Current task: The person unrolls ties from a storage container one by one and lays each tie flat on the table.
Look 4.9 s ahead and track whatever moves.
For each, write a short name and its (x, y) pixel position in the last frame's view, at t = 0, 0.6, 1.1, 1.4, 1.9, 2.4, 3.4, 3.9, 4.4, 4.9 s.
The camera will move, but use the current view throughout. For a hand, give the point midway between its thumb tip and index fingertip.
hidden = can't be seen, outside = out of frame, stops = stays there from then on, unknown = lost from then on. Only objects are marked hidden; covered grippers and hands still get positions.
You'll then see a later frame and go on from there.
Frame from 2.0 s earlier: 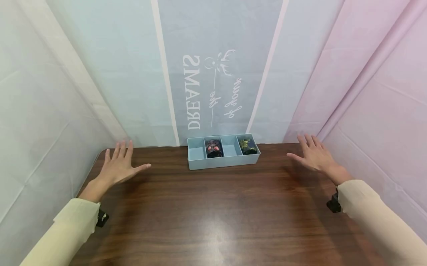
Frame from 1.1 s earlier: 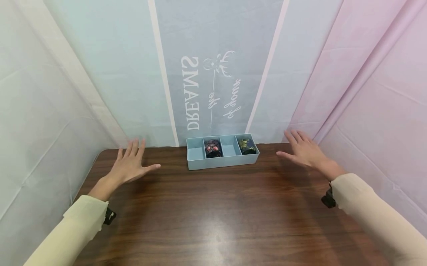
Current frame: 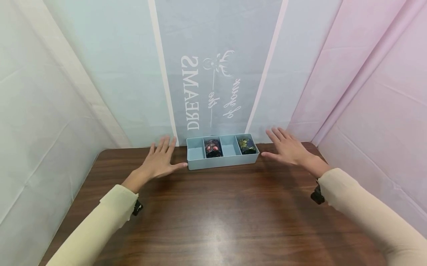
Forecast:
left hand: (182, 151) (196, 151) (202, 151) unknown
right hand: (270, 142) (263, 144) (254, 144) (248, 145) (238, 144) (230, 143) (218, 145) (217, 145) stops

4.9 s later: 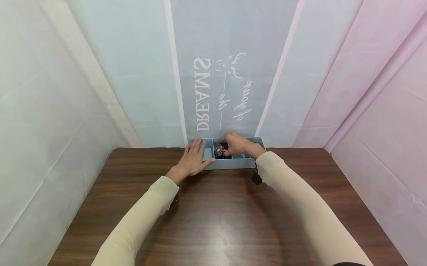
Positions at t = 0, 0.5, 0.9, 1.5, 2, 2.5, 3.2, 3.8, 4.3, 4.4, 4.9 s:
dark necktie with pink floral pattern: (222, 150) (222, 150) (222, 149) (224, 148) (226, 147) (228, 152) (228, 165) (227, 176) (225, 183) (224, 185) (222, 186)
right hand: (224, 149) (224, 147) (225, 145) (227, 143) (229, 141) (230, 147) (230, 160) (229, 170) (227, 178) (227, 180) (221, 182)

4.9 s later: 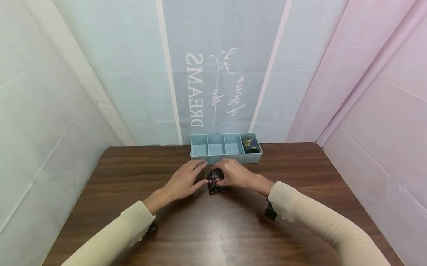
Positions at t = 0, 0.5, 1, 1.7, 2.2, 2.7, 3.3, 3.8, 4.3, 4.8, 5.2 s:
left hand: (209, 172) (208, 176) (209, 181) (207, 183) (207, 182) (208, 183) (207, 184) (205, 187) (207, 183) (216, 186) (216, 188)
right hand: (216, 178) (214, 178) (213, 179) (213, 179) (213, 179) (213, 179) (214, 180) (219, 180) (221, 178) (223, 178) (227, 178)

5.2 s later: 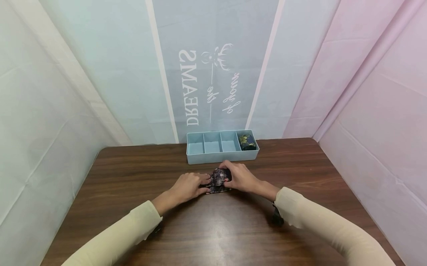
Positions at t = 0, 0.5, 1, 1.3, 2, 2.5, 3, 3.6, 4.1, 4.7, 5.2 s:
left hand: (213, 187) (213, 187) (212, 187) (210, 188) (203, 187) (206, 186) (221, 186) (220, 186) (214, 187) (208, 187) (200, 187)
right hand: (224, 177) (227, 179) (231, 181) (234, 180) (243, 177) (244, 178) (244, 178) (245, 177) (248, 176) (255, 177) (259, 176)

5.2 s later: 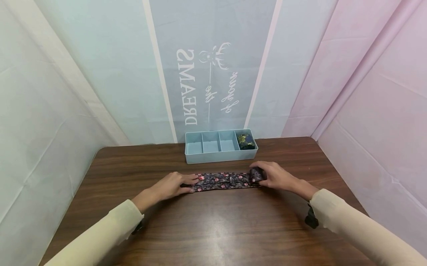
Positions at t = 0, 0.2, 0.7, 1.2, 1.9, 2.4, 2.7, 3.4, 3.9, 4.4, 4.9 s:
left hand: (199, 186) (196, 186) (196, 185) (218, 181) (221, 186) (218, 186) (214, 187) (205, 187) (199, 188) (196, 188) (201, 185)
right hand: (258, 176) (259, 175) (260, 176) (259, 176) (260, 176) (260, 177) (262, 177) (265, 177) (269, 176) (273, 177) (273, 177)

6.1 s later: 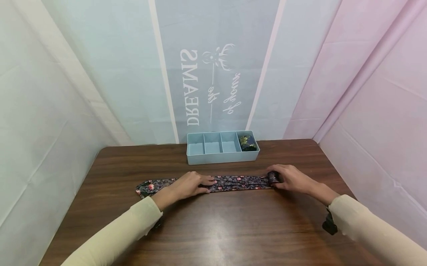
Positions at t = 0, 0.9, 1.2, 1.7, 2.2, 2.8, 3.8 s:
left hand: (215, 189) (206, 190) (204, 190) (201, 190) (213, 185) (222, 188) (216, 189)
right hand: (274, 178) (281, 179) (285, 179) (286, 179) (284, 178) (285, 177) (288, 178)

